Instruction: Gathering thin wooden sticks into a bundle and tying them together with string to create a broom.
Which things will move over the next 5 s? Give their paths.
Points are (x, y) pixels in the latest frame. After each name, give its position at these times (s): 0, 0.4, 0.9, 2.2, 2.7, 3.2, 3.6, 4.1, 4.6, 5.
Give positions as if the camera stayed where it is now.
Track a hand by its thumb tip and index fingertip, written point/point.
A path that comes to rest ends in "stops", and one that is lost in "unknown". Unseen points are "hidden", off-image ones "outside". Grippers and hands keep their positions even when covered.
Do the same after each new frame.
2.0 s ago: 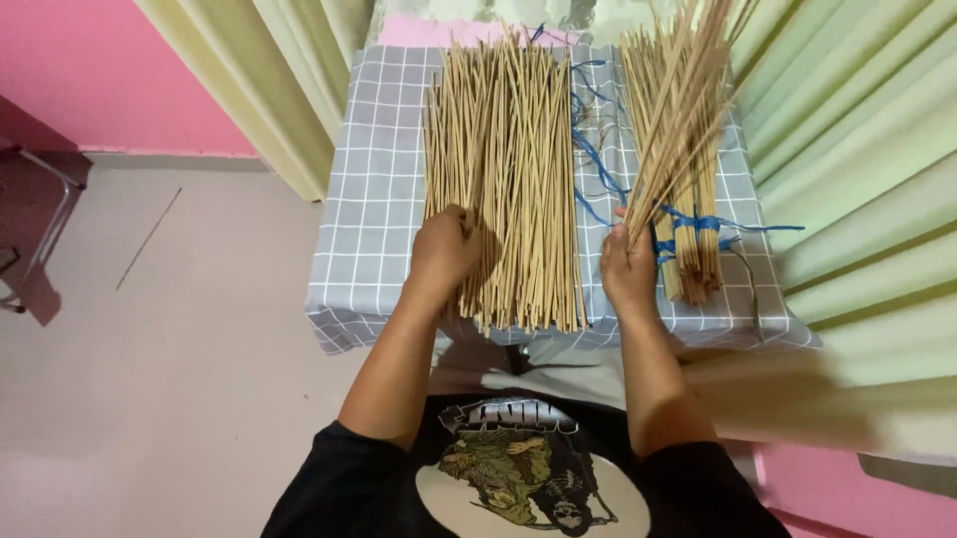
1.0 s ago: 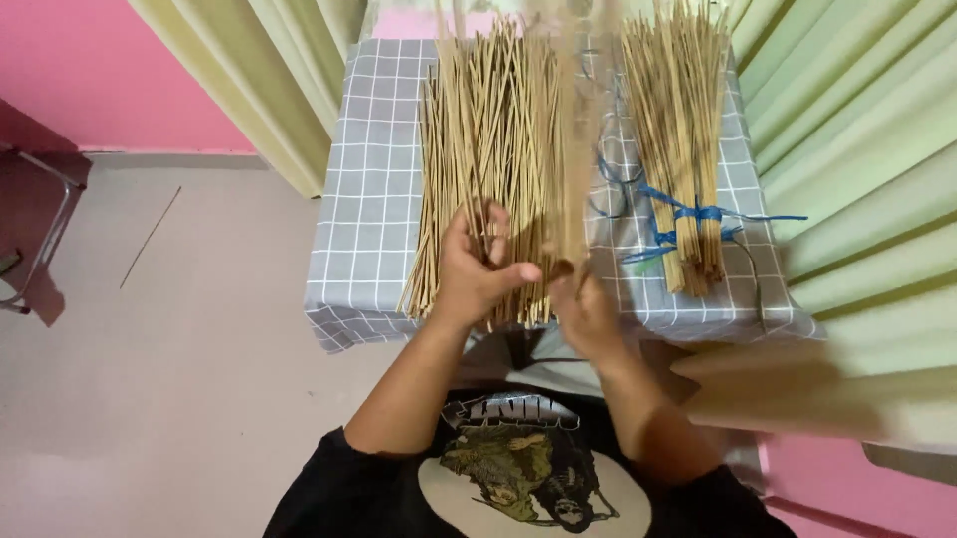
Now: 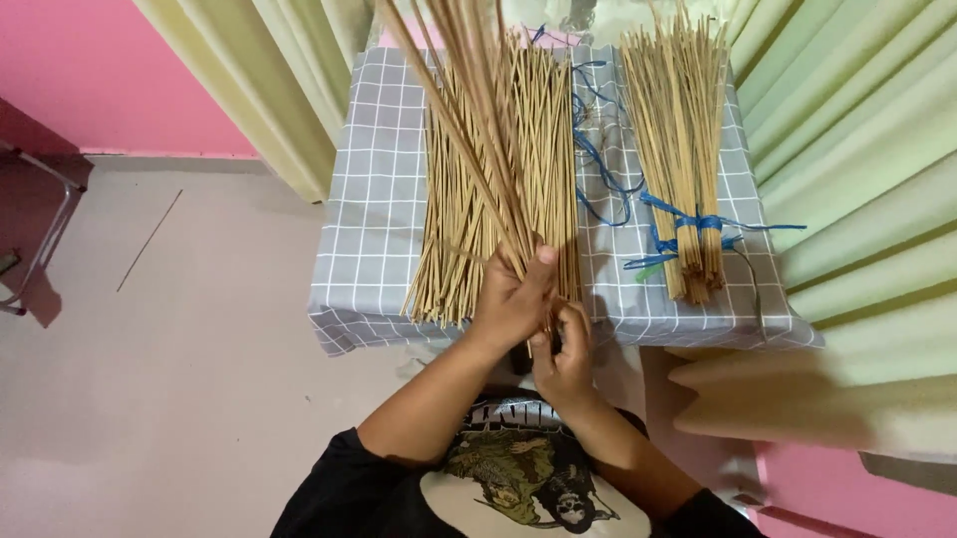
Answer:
bundle of thin wooden sticks: (483, 142) (443, 150) (394, 153) (534, 174) (690, 127) (767, 147) (691, 154) (735, 165) (720, 185) (796, 196)
few thin wooden sticks: hidden hidden hidden hidden (481, 178) (465, 170) (614, 188) (587, 175) (633, 185) hidden
left hand: (544, 247)/(547, 274) (537, 247)/(528, 277) (500, 240)/(496, 272) (573, 337)/(571, 359) (472, 256)/(453, 255) (447, 247)/(445, 252) (531, 288)/(540, 279) (537, 287)/(543, 278) (542, 296)/(550, 279) (518, 292)/(513, 268)
right hand: (536, 330)/(541, 307) (531, 334)/(555, 311) (520, 351)/(512, 338) (535, 367)/(537, 390) (609, 240)/(600, 275) (634, 238)/(619, 271) (574, 253)/(561, 245) (583, 260)/(559, 255) (591, 264)/(578, 257) (646, 227)/(634, 237)

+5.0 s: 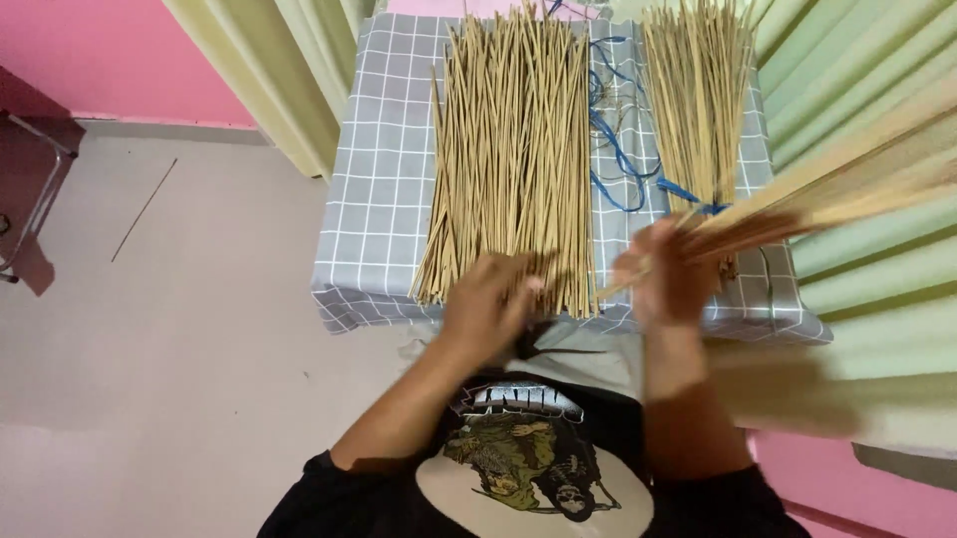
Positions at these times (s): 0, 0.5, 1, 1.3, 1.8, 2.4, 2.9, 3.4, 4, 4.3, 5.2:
bundle of thin wooden sticks: (822, 191) (754, 133) (742, 145) (740, 148) (653, 171) (574, 146) (399, 149) (334, 196) (603, 180) (766, 202) (769, 164)
thin wooden stick: hidden hidden (420, 162) (430, 143) (536, 161) hidden hidden hidden hidden hidden hidden
left hand: (529, 279)/(523, 254) (449, 218)/(436, 219) (425, 207)/(410, 204) (429, 204)/(443, 207) (547, 241)/(568, 238) (580, 286)/(593, 279) (507, 228)/(497, 256) (458, 237)/(471, 285) (582, 332)/(544, 364) (539, 275)/(538, 236) (424, 229)/(412, 219)
right hand: (664, 217)/(650, 227) (634, 227)/(617, 261) (634, 228)/(619, 259) (645, 228)/(626, 249) (535, 284)/(541, 302) (515, 337)/(506, 330) (517, 316)/(513, 316) (527, 328)/(527, 296) (525, 381)/(504, 358) (619, 295)/(616, 301) (649, 229)/(639, 266)

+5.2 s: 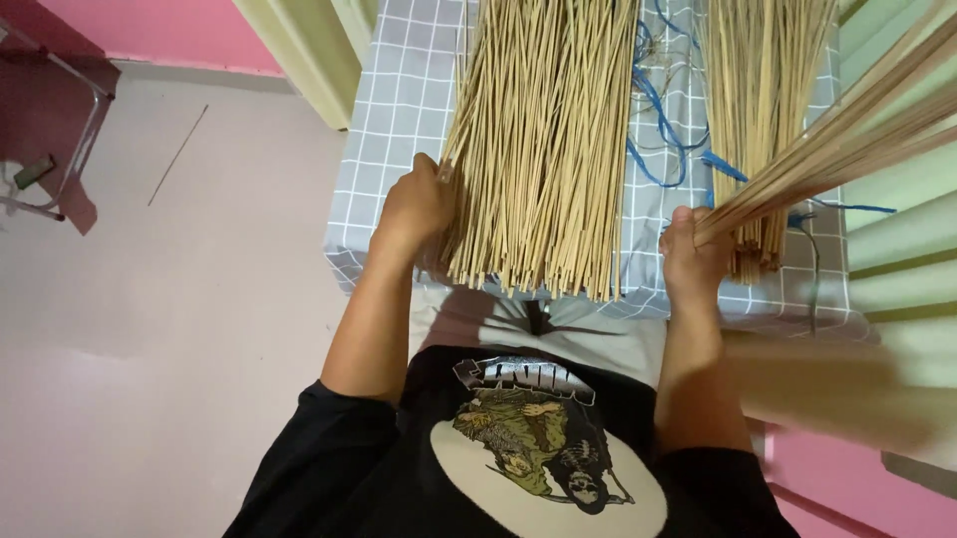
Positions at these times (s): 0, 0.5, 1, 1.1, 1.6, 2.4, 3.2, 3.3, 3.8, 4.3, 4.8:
bundle of thin wooden sticks: (837, 134) (836, 141) (833, 129) (830, 127) (787, 117) (707, 111) (418, 72) (438, 78) (327, 110) (301, 156) (401, 95)
few thin wooden sticks: (456, 120) (436, 83) (427, 38) (410, 26) (517, 93) (597, 127) hidden hidden hidden hidden hidden
left hand: (441, 192)/(430, 181) (423, 156)/(418, 165) (411, 85)/(403, 85) (394, 75)/(385, 68) (515, 160)/(541, 161) (585, 247)/(606, 216) (539, 199)/(541, 231) (548, 200)/(542, 220) (484, 172)/(497, 230) (490, 216)/(500, 263) (560, 257)/(538, 299)
right hand: (687, 204)/(671, 244) (685, 207)/(674, 242) (681, 209)/(670, 246) (680, 209)/(670, 239) (617, 222)/(597, 212) (559, 282)/(553, 261) (527, 303)/(534, 306) (538, 289)/(530, 276) (646, 274)/(617, 226) (644, 279)/(608, 261) (552, 332)/(547, 320)

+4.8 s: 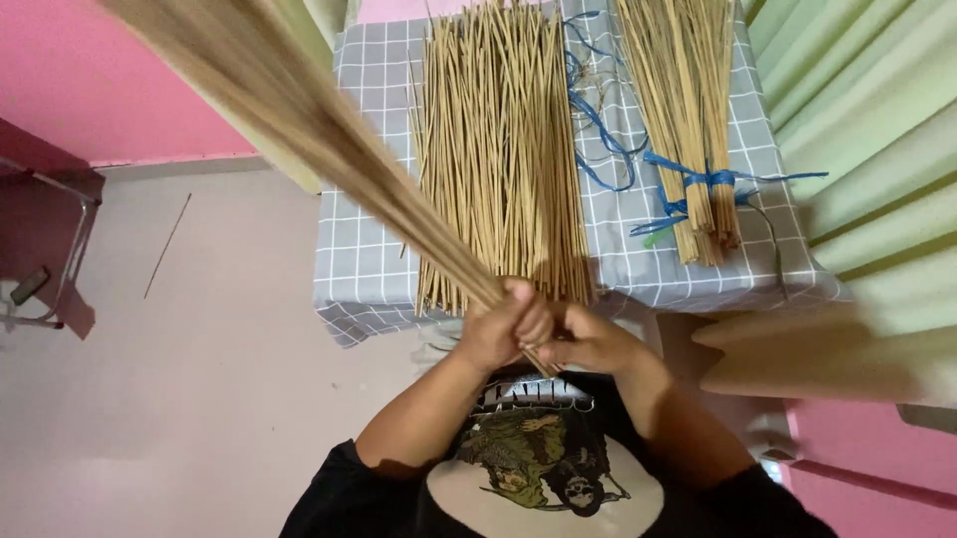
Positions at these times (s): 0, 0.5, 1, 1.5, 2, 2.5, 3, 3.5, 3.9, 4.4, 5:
bundle of thin wooden sticks: (351, 164) (412, 147) (435, 171) (530, 168) (702, 96) (715, 117) (723, 129) (687, 129) (597, 131) (574, 154) (487, 144)
few thin wooden sticks: hidden hidden hidden hidden hidden (431, 184) (407, 173) (409, 159) (512, 151) (493, 166) hidden
left hand: (521, 281)/(510, 322) (548, 284)/(528, 301) (542, 292)/(520, 328) (564, 323)/(566, 332) (430, 218)/(409, 217) (439, 222)/(426, 214) (406, 201)/(405, 202) (441, 194)/(477, 239) (516, 231)/(537, 266) (521, 245)/(514, 220) (546, 284)/(527, 283)
right hand: (530, 350)/(524, 340) (513, 342)/(532, 343) (495, 357)/(517, 364) (513, 362)/(528, 388) (618, 205)/(615, 245) (619, 208)/(615, 241) (621, 209)/(621, 247) (579, 238)/(565, 252) (523, 299)/(500, 282) (513, 329)/(493, 342) (500, 332)/(503, 314)

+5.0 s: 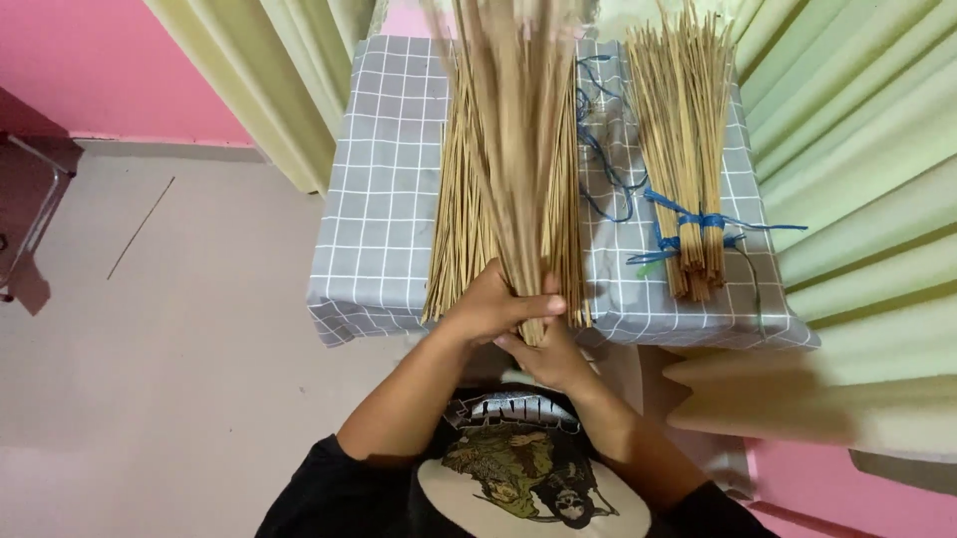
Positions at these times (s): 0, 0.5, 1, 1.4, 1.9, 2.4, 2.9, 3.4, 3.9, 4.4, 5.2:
bundle of thin wooden sticks: (516, 157) (448, 151) (351, 160) (375, 153) (339, 173) (317, 211) (336, 174) (299, 197) (309, 252) (324, 209) (290, 203)
left hand: (563, 298)/(543, 295) (548, 272)/(546, 264) (506, 250)/(503, 263) (498, 235)/(510, 257) (460, 227)/(487, 248) (462, 233)/(475, 256) (474, 231)/(483, 239) (453, 250)/(480, 276) (471, 257)/(483, 289) (495, 284)/(493, 304) (489, 271)/(487, 286)
right hand: (503, 342)/(506, 324) (517, 351)/(526, 344) (526, 349)/(530, 331) (529, 343)/(531, 318) (542, 317)/(538, 281) (539, 320)/(557, 260) (568, 305)/(567, 270) (541, 312)/(542, 292) (558, 296)/(534, 292) (516, 343)/(516, 309) (572, 291)/(550, 287)

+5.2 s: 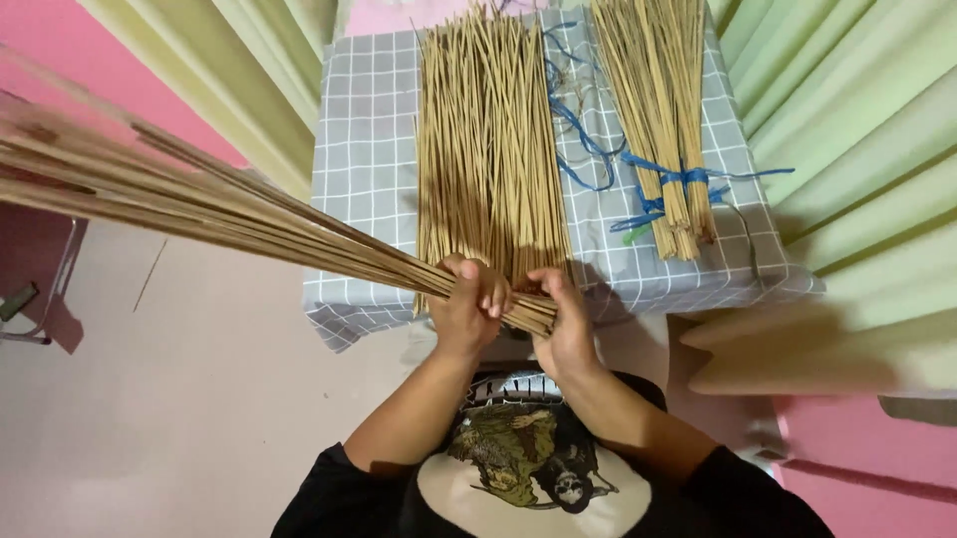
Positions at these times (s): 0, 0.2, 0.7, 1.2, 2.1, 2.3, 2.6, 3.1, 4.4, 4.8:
bundle of thin wooden sticks: (262, 224) (293, 174) (374, 121) (343, 127) (296, 170) (329, 175) (285, 221) (294, 228) (319, 191) (330, 245)
left hand: (467, 267)/(468, 282) (446, 237)/(460, 266) (505, 241)/(498, 264) (501, 235)/(508, 263) (453, 228)/(472, 287) (497, 230)/(491, 266) (445, 215)/(460, 268) (460, 239)/(473, 267) (489, 306)/(514, 298) (410, 247)/(437, 292)
right hand: (556, 277)/(535, 275) (513, 316)/(515, 300) (512, 323)/(521, 331) (557, 297)/(553, 291) (509, 324)/(518, 292) (520, 300)/(522, 293) (518, 291)/(519, 258) (528, 278)/(518, 255) (521, 350)/(517, 348) (585, 293)/(559, 253)

